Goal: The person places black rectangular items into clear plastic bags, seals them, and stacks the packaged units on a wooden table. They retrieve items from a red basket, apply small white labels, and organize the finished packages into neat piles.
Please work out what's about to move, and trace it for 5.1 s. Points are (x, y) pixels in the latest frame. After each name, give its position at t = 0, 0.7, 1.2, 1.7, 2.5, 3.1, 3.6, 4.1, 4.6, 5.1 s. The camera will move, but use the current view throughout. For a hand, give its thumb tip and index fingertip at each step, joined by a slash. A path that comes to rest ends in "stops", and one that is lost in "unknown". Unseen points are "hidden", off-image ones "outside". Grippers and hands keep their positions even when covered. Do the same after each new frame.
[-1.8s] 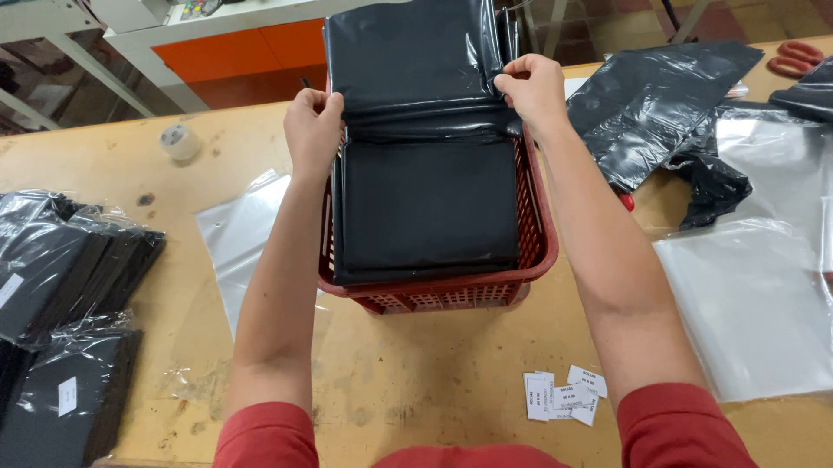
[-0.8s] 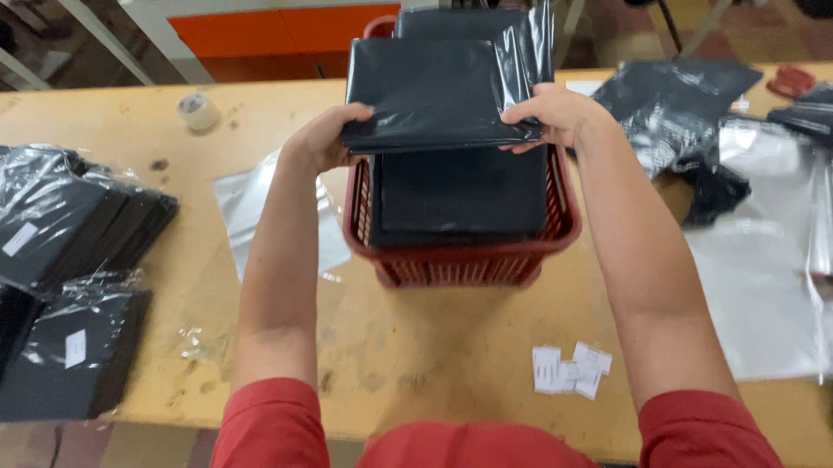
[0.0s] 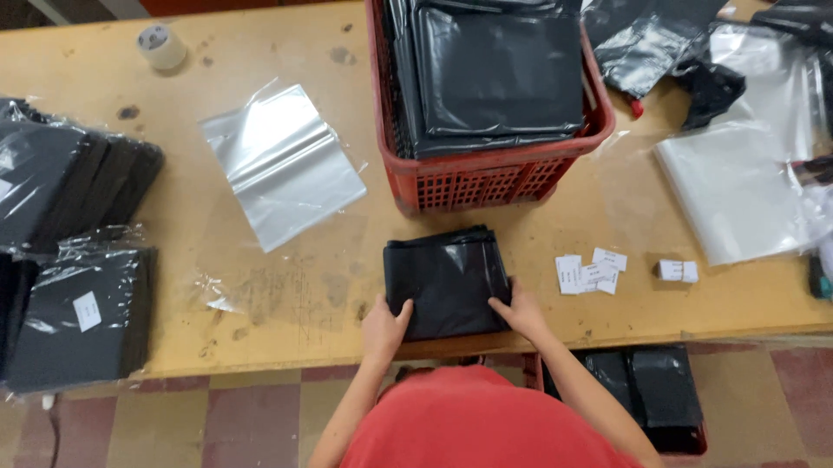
folded black plastic bag bundle: (500, 72) (501, 72) (488, 82) (497, 77) (443, 282) (447, 283) (459, 276) (459, 276) hidden hidden
folded black plastic bag bundle: hidden hidden hidden hidden hidden (480, 115) (480, 98) (498, 121) (450, 271) (447, 274)
left hand: (411, 302)/(390, 307) (442, 113)/(421, 127) (430, 130)/(413, 142) (445, 65)/(432, 81) (399, 293)/(387, 302) (441, 299)/(425, 270) (430, 128)/(409, 141) unknown
right hand: (488, 299)/(503, 283) (568, 102)/(583, 104) (548, 114)/(567, 117) (554, 91)/(566, 101) (498, 298)/(506, 284) (475, 310)/(475, 278) (537, 104)/(566, 111) (548, 95)/(574, 104) (496, 268)/(504, 258) (495, 266)/(508, 246)

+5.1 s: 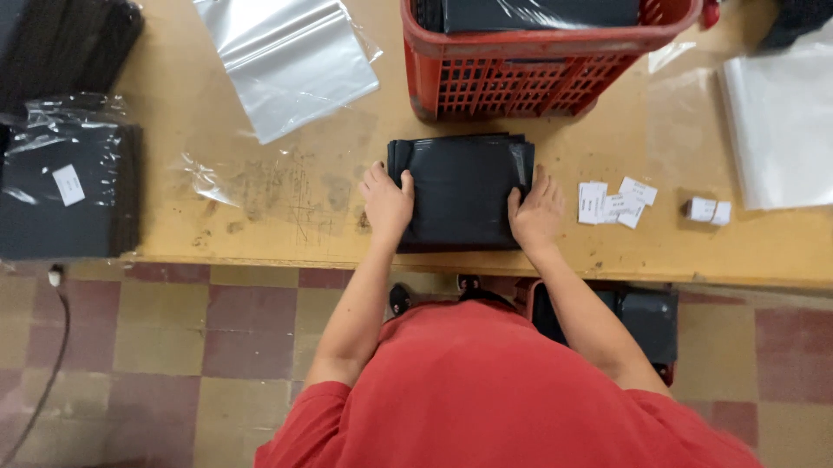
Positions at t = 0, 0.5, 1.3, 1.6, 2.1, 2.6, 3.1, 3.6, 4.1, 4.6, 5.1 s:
folded black plastic bag bundle: (461, 191) (471, 209) (481, 209) (469, 206) (417, 188) (422, 199) (411, 199) (390, 201) (379, 206) (373, 204) (398, 197)
clear plastic bag: (254, 156) (254, 156) (279, 166) (278, 168) (267, 160) (270, 156) (253, 156) (254, 152) (247, 154) (243, 148) (247, 155)
left hand: (407, 171)/(383, 168) (454, 176)/(425, 164) (363, 197)/(352, 186) (358, 190)/(346, 184) (341, 170)/(332, 164) (342, 169)/(340, 169) (328, 169)/(319, 168) (304, 160)/(311, 153) (325, 156)/(319, 155) (309, 121)/(303, 120) (286, 196)/(267, 176)
right hand: (516, 187)/(535, 165) (464, 193)/(446, 138) (493, 189)/(491, 162) (481, 178)/(481, 175) (434, 167)/(438, 169) (438, 172)/(442, 174) (426, 178)/(429, 171) (406, 180)/(409, 171) (378, 169)/(384, 138) (372, 173)/(380, 127) (408, 168)/(414, 136)

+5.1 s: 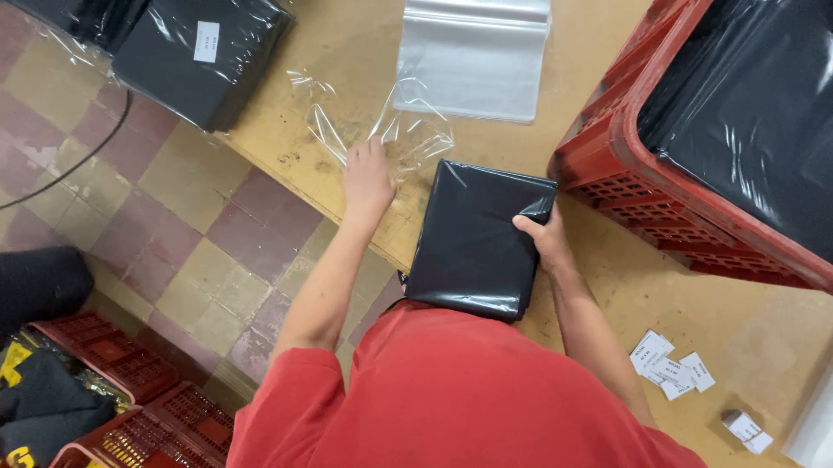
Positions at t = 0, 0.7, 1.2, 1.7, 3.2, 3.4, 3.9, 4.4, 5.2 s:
folded black plastic bag bundle: (479, 241) (445, 249) stops
clear plastic bag: (374, 124) (385, 114) (384, 80) (379, 69) (395, 106) (398, 103) (401, 123) (401, 127) (398, 140)
left hand: (382, 177)/(378, 150) (393, 146)/(393, 139) (351, 150)/(354, 140) (355, 140)/(349, 140) (357, 182)/(357, 188) (358, 174)/(364, 177) (370, 208)/(368, 204) (373, 203)/(376, 197) (388, 207)/(378, 212)
right hand: (505, 219)/(529, 192) (447, 178)/(485, 135) (467, 114)/(466, 110) (466, 103)/(470, 100) (475, 137)/(479, 140) (470, 142)/(471, 150) (489, 166)/(494, 156) (487, 165)/(484, 169) (477, 180)/(500, 182)

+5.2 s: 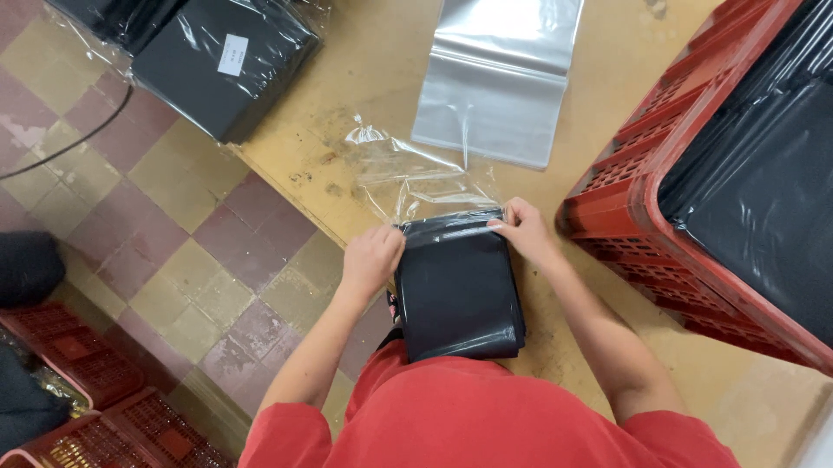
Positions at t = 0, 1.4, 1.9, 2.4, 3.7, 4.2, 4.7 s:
folded black plastic bag bundle: (458, 286) (450, 286) (452, 288) (457, 285) (471, 289) stops
clear plastic bag: (419, 175) (428, 180) (416, 188) (416, 182) (426, 192) (431, 198) (441, 200)
left hand: (402, 240)/(392, 245) (378, 253)/(398, 220) (385, 237)/(386, 234) (401, 230)/(390, 234) (472, 237)/(468, 216) (496, 225)/(497, 218) (502, 226)/(505, 220)
right hand: (493, 222)/(515, 227) (500, 227)/(507, 232) (498, 220)/(503, 223) (480, 236)/(498, 229) (483, 231)/(503, 222) (485, 245)/(503, 221) (484, 258)/(513, 217)

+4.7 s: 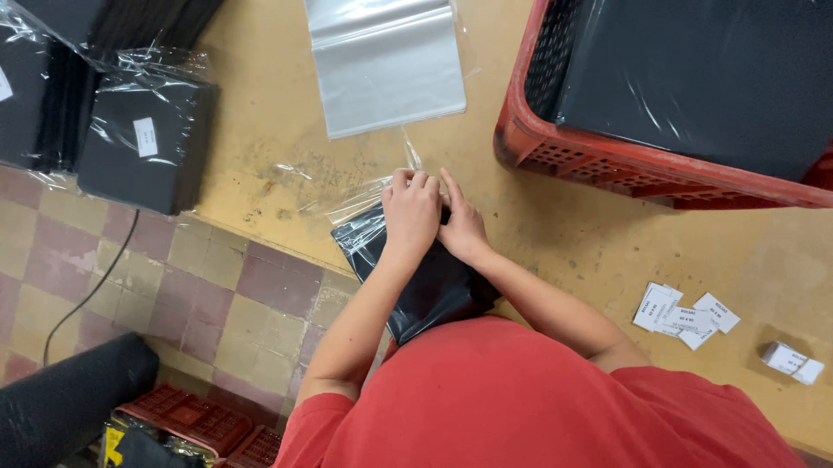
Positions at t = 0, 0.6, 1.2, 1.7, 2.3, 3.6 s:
left hand: (428, 188)/(430, 181) (450, 212)/(452, 207) (343, 233)/(332, 234) (348, 241)/(352, 235) (345, 224)/(358, 226) (338, 238)/(347, 239)
right hand: (430, 224)/(443, 173) (452, 211)/(434, 185) (411, 200)/(423, 170) (444, 216)/(445, 195) (461, 198)/(458, 181) (448, 207)/(442, 195)

